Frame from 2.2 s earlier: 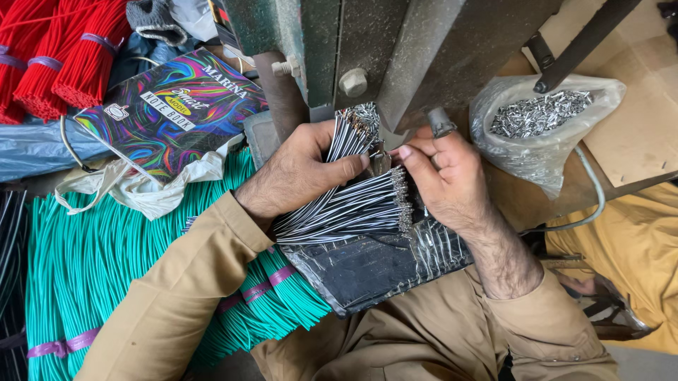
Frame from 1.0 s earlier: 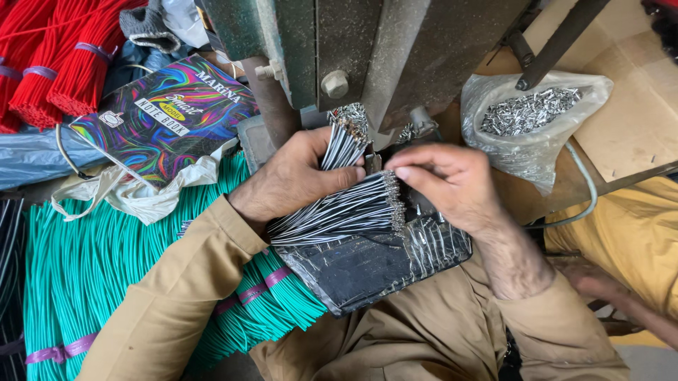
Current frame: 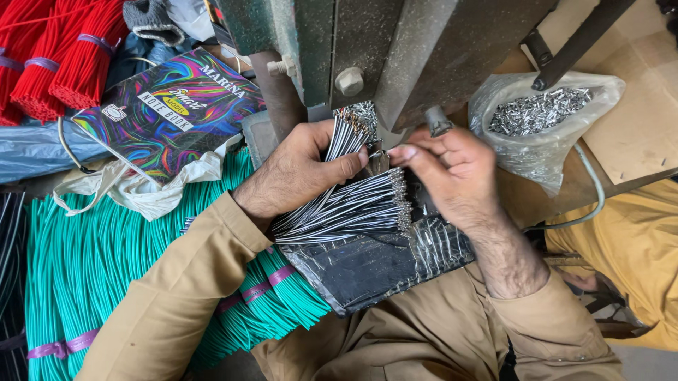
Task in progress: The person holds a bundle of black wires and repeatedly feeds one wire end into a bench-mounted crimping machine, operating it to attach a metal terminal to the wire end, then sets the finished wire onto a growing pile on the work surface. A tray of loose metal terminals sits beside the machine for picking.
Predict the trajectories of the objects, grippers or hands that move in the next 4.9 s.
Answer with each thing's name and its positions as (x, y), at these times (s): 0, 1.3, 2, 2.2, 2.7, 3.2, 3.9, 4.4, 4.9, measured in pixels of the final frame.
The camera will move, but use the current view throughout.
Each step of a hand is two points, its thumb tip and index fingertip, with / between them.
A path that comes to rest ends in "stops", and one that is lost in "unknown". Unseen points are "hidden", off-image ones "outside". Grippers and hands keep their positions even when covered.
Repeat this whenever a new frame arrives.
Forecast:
right hand: (409, 151)/(408, 143) (454, 214)/(450, 199) (458, 202)/(455, 190) (451, 204)/(452, 194) (453, 203)/(452, 196) (403, 156)/(405, 151) (395, 152)/(391, 150) (397, 159)/(393, 151) (441, 208)/(442, 199)

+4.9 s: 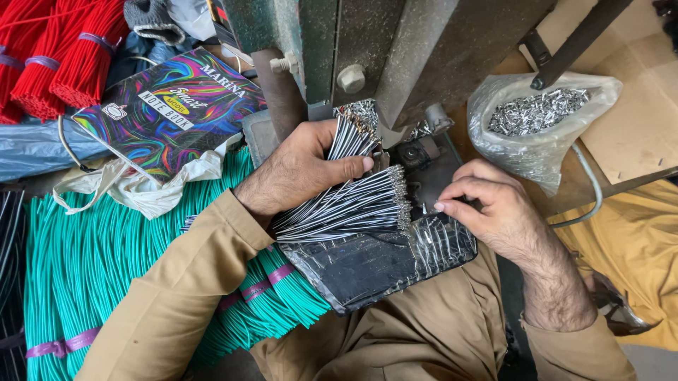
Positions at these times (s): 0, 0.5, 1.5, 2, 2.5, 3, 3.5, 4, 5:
left hand: (368, 165)/(369, 162) (368, 163)/(368, 156) (365, 160)/(364, 160) (372, 179)/(368, 168) (367, 163)/(364, 157) stops
right hand: (440, 208)/(441, 199) (441, 204)/(446, 199) (392, 155)/(391, 152) (414, 175)/(409, 166) (424, 207)/(427, 194) (427, 182)/(434, 178) (404, 148)/(399, 141) (394, 153)/(392, 147) (435, 167)/(426, 162)

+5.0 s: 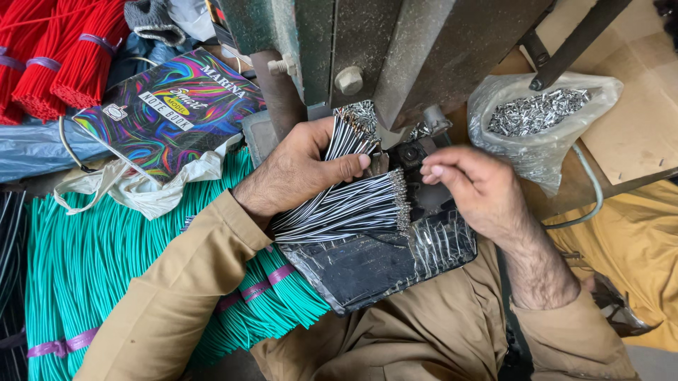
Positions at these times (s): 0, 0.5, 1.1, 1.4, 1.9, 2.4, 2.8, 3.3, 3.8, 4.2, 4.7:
left hand: (367, 162)/(365, 157) (364, 159)/(363, 163) (363, 160)/(363, 161) (372, 179)/(368, 163) (371, 173)/(370, 159) (369, 163)/(371, 160) (372, 167)/(366, 161) (366, 161)/(371, 153) (362, 161)/(365, 155) (360, 161)/(364, 158) (367, 169)/(367, 163)
right hand: (435, 168)/(426, 163) (396, 153)/(394, 148) (395, 155)/(391, 150) (426, 208)/(421, 201) (428, 244)/(428, 226) (430, 258)/(442, 246) (428, 174)/(424, 168) (402, 155)/(400, 145) (397, 156)/(396, 152) (393, 155)/(391, 147) (534, 124)/(543, 108)

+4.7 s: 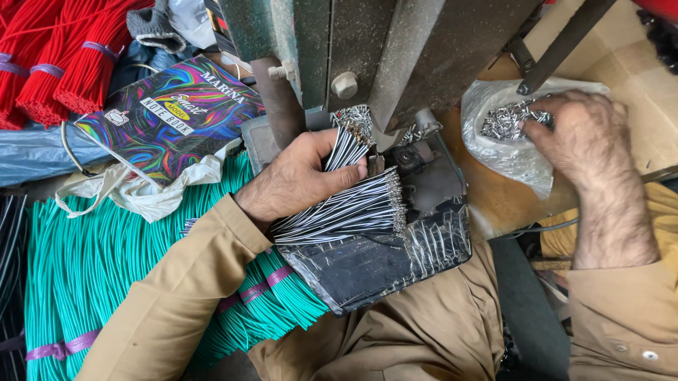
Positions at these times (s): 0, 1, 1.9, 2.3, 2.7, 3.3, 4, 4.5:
right hand: (527, 128)/(535, 112) (441, 193)/(437, 185) (394, 156)/(392, 155) (390, 157)/(389, 154) (393, 165)/(390, 159) (434, 183)/(429, 169) (391, 158)/(389, 154) (391, 157)/(390, 154)

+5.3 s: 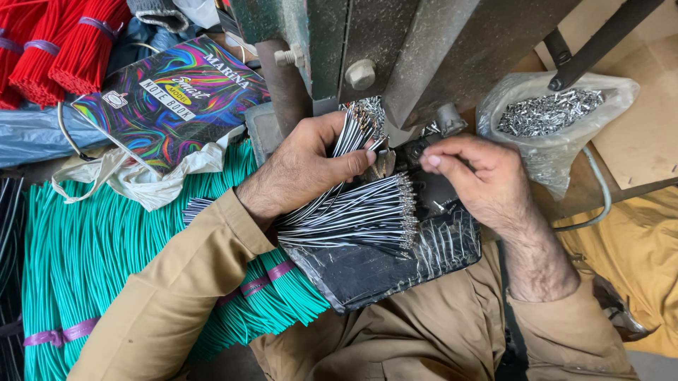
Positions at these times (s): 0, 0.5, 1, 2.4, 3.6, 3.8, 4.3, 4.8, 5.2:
right hand: (434, 160)/(428, 152) (401, 152)/(398, 145) (404, 161)/(401, 150) (401, 151)/(400, 145) (417, 152)/(413, 145) (406, 149)/(402, 142) (400, 151)/(399, 147) (407, 163)/(404, 156) (442, 211)/(445, 201)

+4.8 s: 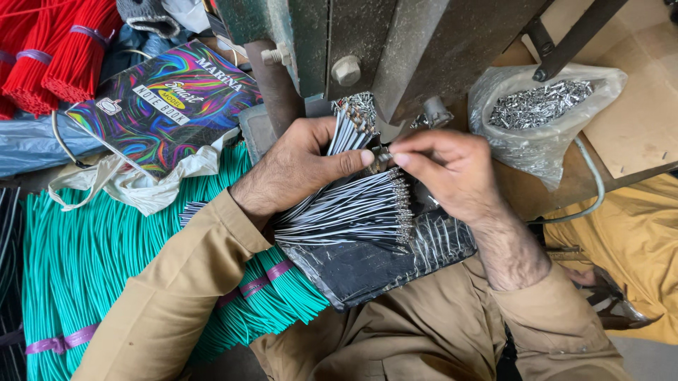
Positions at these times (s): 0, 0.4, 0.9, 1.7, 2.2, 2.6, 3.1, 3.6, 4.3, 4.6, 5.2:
right hand: (402, 159)/(399, 153) (439, 206)/(441, 196) (403, 147)/(399, 141) (404, 167)/(398, 159) (513, 126)/(512, 108) (551, 93)/(546, 93) (444, 195)/(441, 188) (408, 147)/(401, 142) (395, 149)/(394, 148) (396, 152)/(393, 146) (440, 178)/(437, 171)

